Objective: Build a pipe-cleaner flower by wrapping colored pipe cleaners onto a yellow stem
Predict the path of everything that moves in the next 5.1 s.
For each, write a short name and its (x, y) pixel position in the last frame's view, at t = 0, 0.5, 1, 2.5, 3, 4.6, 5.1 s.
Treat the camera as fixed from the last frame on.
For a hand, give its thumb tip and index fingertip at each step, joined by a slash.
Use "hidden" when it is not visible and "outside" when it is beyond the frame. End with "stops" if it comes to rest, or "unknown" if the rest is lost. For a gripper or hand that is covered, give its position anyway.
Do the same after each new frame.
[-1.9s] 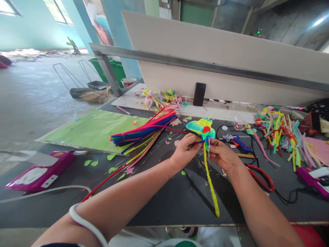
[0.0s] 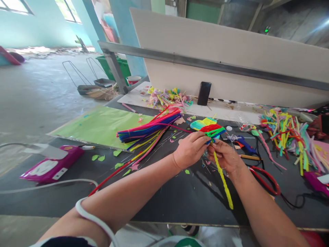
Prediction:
pipe-cleaner flower with yellow stem: (213, 139) (209, 142) (207, 141) (208, 140) (209, 139) (233, 151) (229, 156)
left hand: (206, 145)/(212, 140) (204, 144)/(206, 143) (207, 138)/(199, 142) (210, 143)/(207, 144) (208, 141)/(206, 146) (220, 156)/(217, 156) (219, 153)/(223, 149)
right hand: (212, 145)/(212, 146) (207, 145)/(210, 145) (206, 147)/(208, 145) (208, 143)/(207, 145) (227, 134)/(229, 129) (232, 146)/(230, 149) (219, 146)/(221, 149)

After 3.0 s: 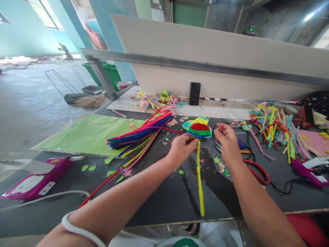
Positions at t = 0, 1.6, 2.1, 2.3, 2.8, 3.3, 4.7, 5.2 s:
pipe-cleaner flower with yellow stem: (199, 138) (221, 147) (218, 152) (217, 153) (213, 154) (203, 140) (199, 136) (201, 135)
left hand: (198, 140)/(197, 145) (208, 153)/(206, 153) (207, 151)/(210, 146) (208, 154)/(209, 150) (203, 155)/(203, 156) (195, 134)/(196, 138) (186, 124)/(185, 129) unknown
right hand: (215, 131)/(217, 127) (219, 142)/(219, 145) (209, 144)/(211, 146) (208, 147)/(207, 146) (208, 151)/(209, 154) (206, 135)/(206, 139) (205, 138)/(201, 138) (207, 137)/(203, 136)

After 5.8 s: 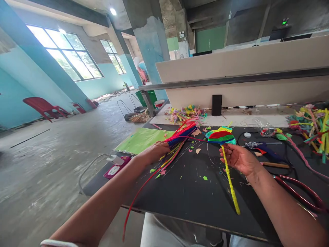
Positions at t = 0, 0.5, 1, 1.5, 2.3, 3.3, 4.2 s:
pipe-cleaner flower with yellow stem: (222, 143) (222, 145) (220, 145) (219, 142) (222, 141) (229, 137) (222, 141)
dark purple pipe cleaner: hidden (172, 124) (160, 83) (171, 158) (200, 132) (204, 136) (206, 141)
bundle of long colored pipe cleaners: (177, 138) (164, 142) stops
left hand: (168, 153)/(171, 156) (163, 110)/(160, 112) (143, 66)/(144, 72) (212, 146)/(219, 144) (199, 134)/(201, 134) (209, 137)/(207, 137) (214, 145)/(215, 144)
right hand: (227, 146)/(223, 145) (227, 146)/(223, 145) (226, 147)/(222, 146) (227, 145)/(222, 142) (227, 145)/(226, 142) (230, 142)/(234, 138) (230, 141)/(230, 142)

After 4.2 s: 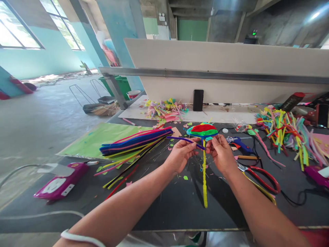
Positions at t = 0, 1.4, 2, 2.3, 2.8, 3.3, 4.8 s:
pipe-cleaner flower with yellow stem: (204, 139) (197, 142) (209, 151) (205, 152) (207, 139) (204, 142) hidden
dark purple pipe cleaner: (187, 140) (183, 136) (190, 140) (190, 138) (185, 140) (179, 144) (197, 160)
left hand: (196, 144)/(197, 143) (195, 144)/(194, 143) (202, 155)/(201, 152) (199, 149)/(198, 149) (194, 143)/(191, 139) (202, 149)/(201, 150) unknown
right hand: (212, 139)/(212, 139) (203, 151)/(199, 147) (200, 164)/(200, 166) (197, 169)/(194, 168) (208, 149)/(207, 154) (200, 151)/(200, 155) (202, 156)/(194, 152)

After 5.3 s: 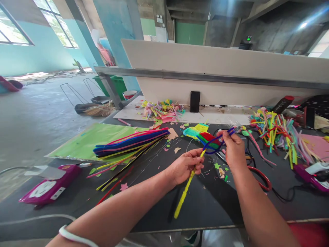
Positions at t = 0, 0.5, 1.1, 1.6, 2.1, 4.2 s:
pipe-cleaner flower with yellow stem: (205, 150) (212, 153) (212, 155) (202, 160) (203, 159) (192, 146)
dark purple pipe cleaner: (214, 140) (224, 139) (221, 142) (206, 147) (211, 144) (280, 139)
left hand: (203, 160)/(206, 151) (195, 148)/(212, 152) (198, 152)/(215, 159) (205, 162)/(204, 159) (203, 162)/(201, 160) (190, 148)/(191, 146)
right hand: (224, 132)/(219, 133) (229, 131)/(224, 134) (226, 133)/(221, 134) (210, 139)/(206, 140) (217, 135)/(213, 139) (286, 135)/(285, 130)

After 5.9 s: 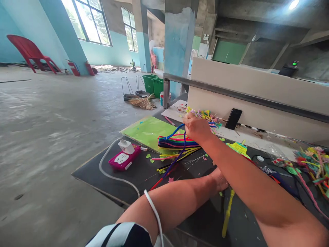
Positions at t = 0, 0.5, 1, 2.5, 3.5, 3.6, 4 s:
pipe-cleaner flower with yellow stem: (231, 199) (234, 193) hidden (237, 160) (239, 166) (239, 166) (238, 164)
dark purple pipe cleaner: (184, 148) (206, 163) (214, 160) stops
bright blue pipe cleaner: (175, 131) (192, 136) (225, 131) (275, 178) (262, 177) (248, 173) (230, 162)
right hand: (187, 125)/(185, 125) (202, 139)/(197, 137) (208, 135)/(206, 135) (263, 174)/(265, 174) (292, 174)/(288, 169) (257, 169)/(253, 165) (235, 165)/(233, 165)

